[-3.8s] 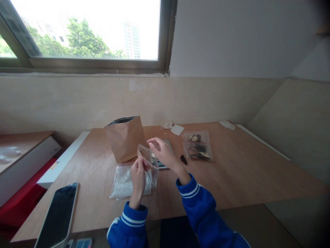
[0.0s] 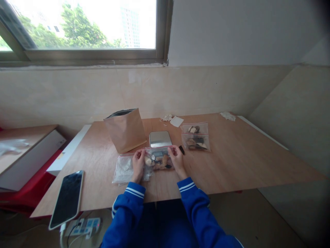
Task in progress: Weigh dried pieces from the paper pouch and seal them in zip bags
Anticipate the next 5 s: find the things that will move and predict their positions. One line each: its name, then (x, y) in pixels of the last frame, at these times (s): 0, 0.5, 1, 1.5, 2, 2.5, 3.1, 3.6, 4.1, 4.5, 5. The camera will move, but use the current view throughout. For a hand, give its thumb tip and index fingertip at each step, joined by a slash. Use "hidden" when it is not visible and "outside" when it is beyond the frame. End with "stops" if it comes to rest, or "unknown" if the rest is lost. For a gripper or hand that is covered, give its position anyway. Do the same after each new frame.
left hand: (145, 151)/(145, 152) (146, 152)/(146, 151) (147, 152)/(146, 153) (148, 152)/(149, 154) (147, 152)/(147, 153) (148, 152)/(149, 153) (149, 153)/(149, 153) (150, 153)/(150, 154) stops
right hand: (169, 149)/(169, 149) (169, 149)/(168, 149) (168, 149)/(168, 150) (169, 148)/(167, 149) (167, 149)/(166, 149) (167, 149)/(166, 150) (167, 150)/(166, 150) (166, 150)/(165, 150) (165, 151)/(165, 151) (164, 152)/(164, 152) (163, 153)/(163, 154)

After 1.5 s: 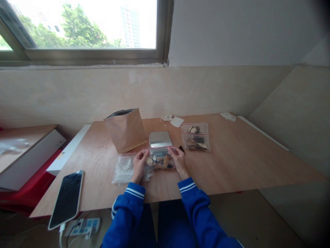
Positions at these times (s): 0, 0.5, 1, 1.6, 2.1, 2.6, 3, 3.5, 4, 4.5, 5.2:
left hand: (149, 152)/(149, 154) (147, 152)/(147, 154) (148, 152)/(149, 153) (149, 153)/(149, 153) (150, 153)/(150, 154) (150, 153)/(150, 153) (150, 153)/(150, 153) (152, 154)/(152, 155) (154, 154)/(154, 154) (157, 155)/(158, 156) (150, 152)/(150, 155)
right hand: (169, 149)/(168, 149) (168, 149)/(166, 149) (167, 150)/(166, 150) (167, 150)/(166, 150) (166, 150)/(165, 150) (165, 151)/(165, 151) (164, 152)/(164, 152) (163, 153)/(163, 154) (159, 154)/(159, 151) (162, 152)/(160, 156) (153, 153)/(155, 154)

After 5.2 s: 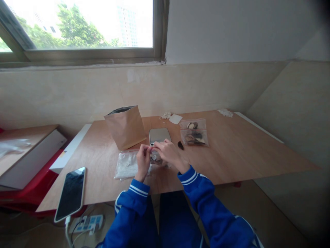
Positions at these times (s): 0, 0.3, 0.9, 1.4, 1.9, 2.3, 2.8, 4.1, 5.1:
clear zip bag with red seal: (157, 157) (157, 157) (157, 156) (158, 156) (157, 155) (156, 155) (169, 153) (199, 143) (199, 143)
brown paper pouch: (126, 127) (126, 127) (126, 127) (126, 127) (126, 127) (126, 127) (126, 127) (130, 130) (140, 140)
dark oval dried slice: (180, 145) (180, 145) (180, 145) (180, 145) hidden hidden hidden (180, 148) (159, 134)
left hand: (150, 147)/(150, 151) (148, 147)/(148, 150) (150, 148)/(151, 150) (156, 151)/(156, 150) (146, 147)/(151, 152) (138, 144)/(145, 150) (143, 146)/(154, 151) (119, 116)/(118, 119) (129, 139)/(130, 138)
right hand: (153, 148)/(155, 149) (155, 150)/(158, 150) (166, 148)/(162, 152) (162, 149)/(158, 152) (166, 146)/(162, 151) (169, 147)/(163, 149) (185, 139)/(181, 145) (180, 147)/(176, 146) (143, 154)/(136, 148)

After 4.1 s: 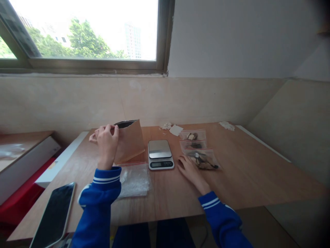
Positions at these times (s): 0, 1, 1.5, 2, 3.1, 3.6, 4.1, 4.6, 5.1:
brown paper pouch: (127, 142) (137, 155) (132, 157) (131, 157) (127, 153) stops
dark oval dried slice: (180, 163) (159, 150) (159, 150) (159, 150) hidden hidden hidden hidden hidden
left hand: (117, 127)/(116, 130) (125, 154)/(127, 153) (126, 161)/(127, 159) (125, 161)/(124, 157) (112, 152)/(112, 148) stops
right hand: (180, 163)/(176, 160) (140, 172)/(132, 165) unknown

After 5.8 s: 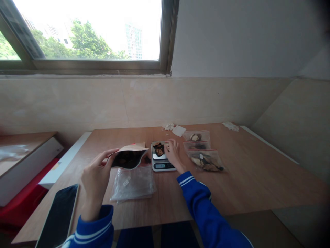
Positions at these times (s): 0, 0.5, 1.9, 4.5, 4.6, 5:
brown paper pouch: (129, 156) (129, 156) (128, 153) (136, 157) stops
left hand: (114, 154)/(114, 151) (113, 155)/(113, 151) (114, 151)/(113, 148) (130, 166)/(130, 159) (129, 165)/(129, 158) (125, 159)/(123, 154)
right hand: (166, 145)/(165, 143) (157, 148)/(152, 145) (157, 154)/(156, 156) (135, 166)/(128, 161) (141, 166)/(132, 162) (160, 165)/(161, 155)

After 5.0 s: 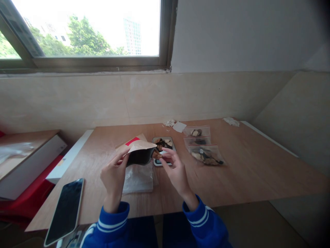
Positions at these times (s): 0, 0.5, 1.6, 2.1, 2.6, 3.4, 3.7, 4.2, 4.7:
brown paper pouch: (138, 150) (137, 150) (137, 150) (138, 149) (137, 150) (129, 135) stops
clear zip bag with red seal: hidden hidden hidden hidden hidden (136, 177) (137, 160) (146, 153) (150, 152)
left hand: (128, 154)/(126, 149) (126, 153)/(124, 148) (128, 153)/(125, 149) (128, 157)/(127, 152) (125, 152)/(123, 150) (128, 150)/(120, 145) (139, 158)/(143, 163) (148, 153)/(153, 158) (157, 154)/(159, 161)
right hand: (162, 159)/(162, 150) (162, 153)/(158, 152) (150, 174)/(142, 172) (135, 172)/(127, 165) (141, 180)/(132, 176) (140, 168)/(139, 165) (145, 159)/(145, 160) (151, 156)/(151, 156) (158, 154)/(159, 160)

